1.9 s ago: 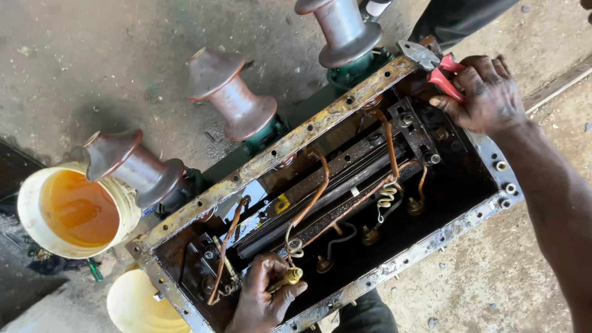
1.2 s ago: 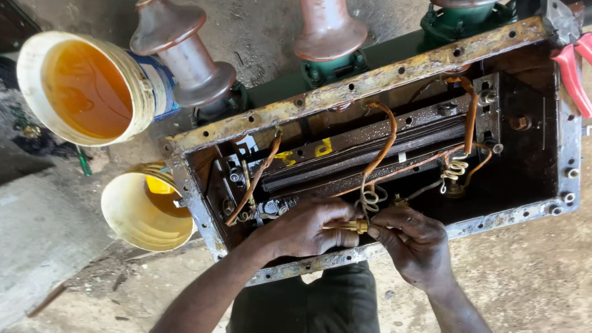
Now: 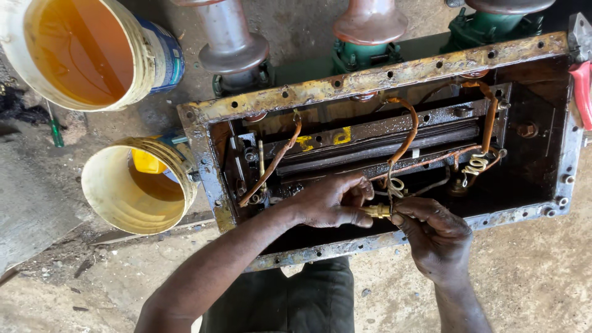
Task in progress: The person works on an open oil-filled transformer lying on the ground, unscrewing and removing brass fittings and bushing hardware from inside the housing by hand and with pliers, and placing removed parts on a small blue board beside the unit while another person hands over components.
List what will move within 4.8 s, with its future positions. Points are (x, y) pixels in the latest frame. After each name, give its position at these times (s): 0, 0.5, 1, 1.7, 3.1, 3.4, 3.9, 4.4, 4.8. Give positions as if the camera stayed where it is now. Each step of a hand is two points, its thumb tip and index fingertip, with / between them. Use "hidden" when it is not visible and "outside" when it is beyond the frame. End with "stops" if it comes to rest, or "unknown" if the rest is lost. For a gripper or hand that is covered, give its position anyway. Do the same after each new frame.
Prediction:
brass threaded stud with nuts: (375, 212) (377, 215) (377, 217) (364, 219) (375, 203) (359, 217) (374, 187) (370, 226) (359, 231)
wrapped copper lead with coiled end: (403, 148) (405, 147) (404, 149) (399, 144) (402, 142) (401, 146) (397, 148) (389, 153) (389, 153)
left hand: (369, 220)/(368, 206) (365, 211)/(370, 220) (363, 223)/(367, 224) (368, 212)/(377, 223) (365, 212)/(372, 208) (368, 209)/(369, 218) (380, 208)/(381, 200) (362, 235)/(371, 215) (351, 238)/(359, 218)
right hand: (399, 217)/(401, 210) (402, 218)/(404, 212) (402, 219)/(405, 212) (406, 199)/(405, 186) (392, 206)/(394, 194) (395, 208)/(396, 199) (416, 214)/(422, 204) (390, 236)/(396, 227) (378, 239)/(381, 227)

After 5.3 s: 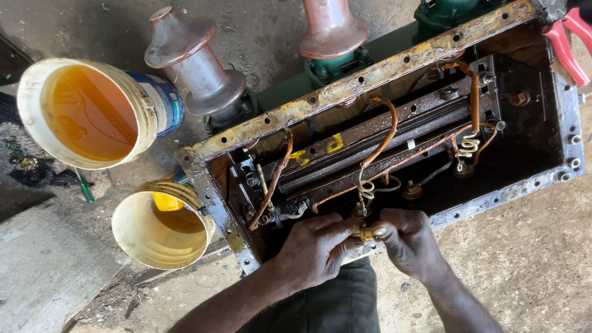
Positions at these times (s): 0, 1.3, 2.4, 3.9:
brass threaded stud with nuts: (364, 234) (361, 251) (357, 260) hidden
left hand: (359, 243)/(361, 222) (353, 261)/(352, 243) (349, 268)/(349, 252) (260, 225)/(256, 207)
right hand: (379, 225)/(381, 234) (377, 264)/(374, 250) (363, 279)/(363, 272) (482, 165)/(512, 149)

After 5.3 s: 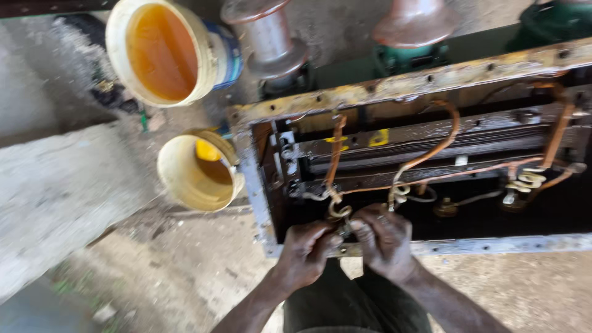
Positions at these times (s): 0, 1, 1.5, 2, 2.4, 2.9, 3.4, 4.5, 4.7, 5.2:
red-handled pliers: hidden outside (355, 253) (342, 250) (346, 245) (332, 246) (353, 244) hidden hidden hidden
brass threaded stud with nuts: (340, 231) (332, 231) (322, 226) (317, 221) (312, 219) (306, 216) (311, 217) (325, 227) (336, 224) (344, 230)
wrapped copper lead with coiled end: (333, 168) (330, 171) (325, 172) (319, 170) (320, 159) (313, 160) (319, 159) (326, 163) (335, 163) (342, 173)
left hand: (335, 235)/(336, 231) (338, 239)/(343, 216) (326, 239)/(341, 218) (315, 232)/(334, 223) (321, 241)/(325, 198) (322, 229)/(316, 226) (311, 211)/(320, 209) (329, 230)/(325, 211) (337, 228)/(332, 215) (335, 233)/(344, 225)
right hand: (353, 219)/(352, 216) (563, 254)/(583, 246) (362, 276)/(364, 264) (352, 268)/(349, 260) (356, 266)/(374, 251) (337, 255)/(356, 227) (363, 261)/(372, 220) (512, 214)/(544, 185) (374, 246)/(379, 225) (360, 233)/(353, 225)

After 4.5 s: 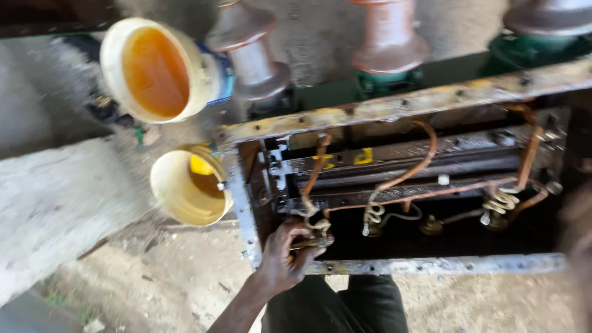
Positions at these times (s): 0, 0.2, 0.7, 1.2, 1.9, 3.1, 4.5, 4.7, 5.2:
brass threaded stud with nuts: (312, 243) (322, 241) (329, 247) (337, 233) (357, 229) (325, 250) (292, 270) (308, 280) outside
wrapped copper lead with coiled end: (312, 180) (320, 181) (327, 190) (346, 172) (361, 162) (325, 184) (307, 187) stops
left hand: (316, 247)/(311, 228) (323, 245)/(318, 232) (322, 249)/(331, 242) (327, 250)/(336, 226) (326, 237)/(341, 218) (315, 251)/(330, 251) (291, 275)/(296, 247) (302, 290)/(304, 263) outside/(300, 313)
right hand: (488, 232)/(518, 203) (359, 263)/(364, 242) (345, 250)/(338, 242) (367, 233)/(367, 225) (386, 227)/(393, 220) (342, 253)/(340, 246) (342, 278)/(342, 265) (334, 287)/(333, 276) outside

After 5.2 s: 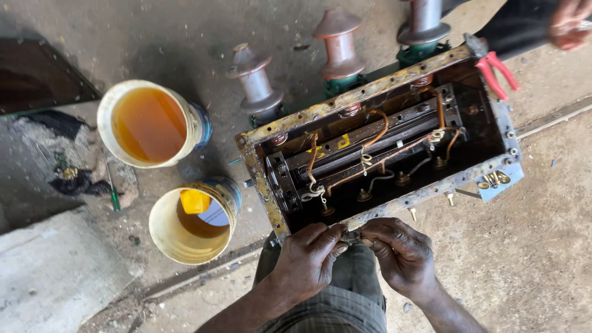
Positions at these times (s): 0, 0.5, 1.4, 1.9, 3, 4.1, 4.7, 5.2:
brass threaded stud with nuts: (350, 238) (379, 266) (397, 287) hidden (384, 255) (471, 215) (502, 148) (520, 131)
left hand: (343, 248)/(344, 226) (368, 272)/(373, 251) (377, 282)/(395, 269) (372, 287)/(390, 280) (354, 237)/(362, 227) (434, 213)/(436, 198) (480, 148)/(485, 137) (451, 169)/(466, 138)
right hand: (366, 240)/(366, 230) (392, 268)/(394, 258) (403, 276)/(394, 269) (398, 282)/(392, 274) (412, 260)/(405, 269) (471, 210)/(449, 224) (534, 252)/(563, 249) (406, 296)/(402, 289)

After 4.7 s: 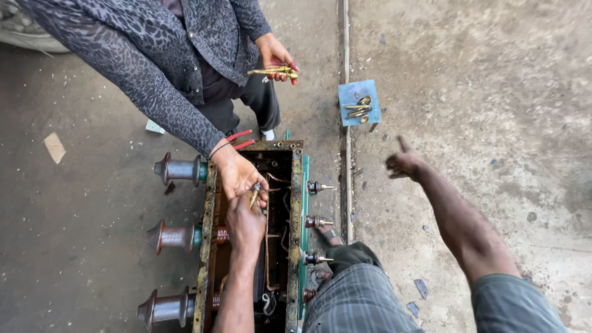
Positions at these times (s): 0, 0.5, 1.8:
brass threaded stud with nuts: (254, 194) (252, 173) hidden
left hand: (256, 200)/(252, 191) (266, 223)/(243, 210) (335, 92)/(344, 92)
right hand: (382, 165)/(396, 133) (388, 286)/(389, 279) (365, 111)/(365, 116)

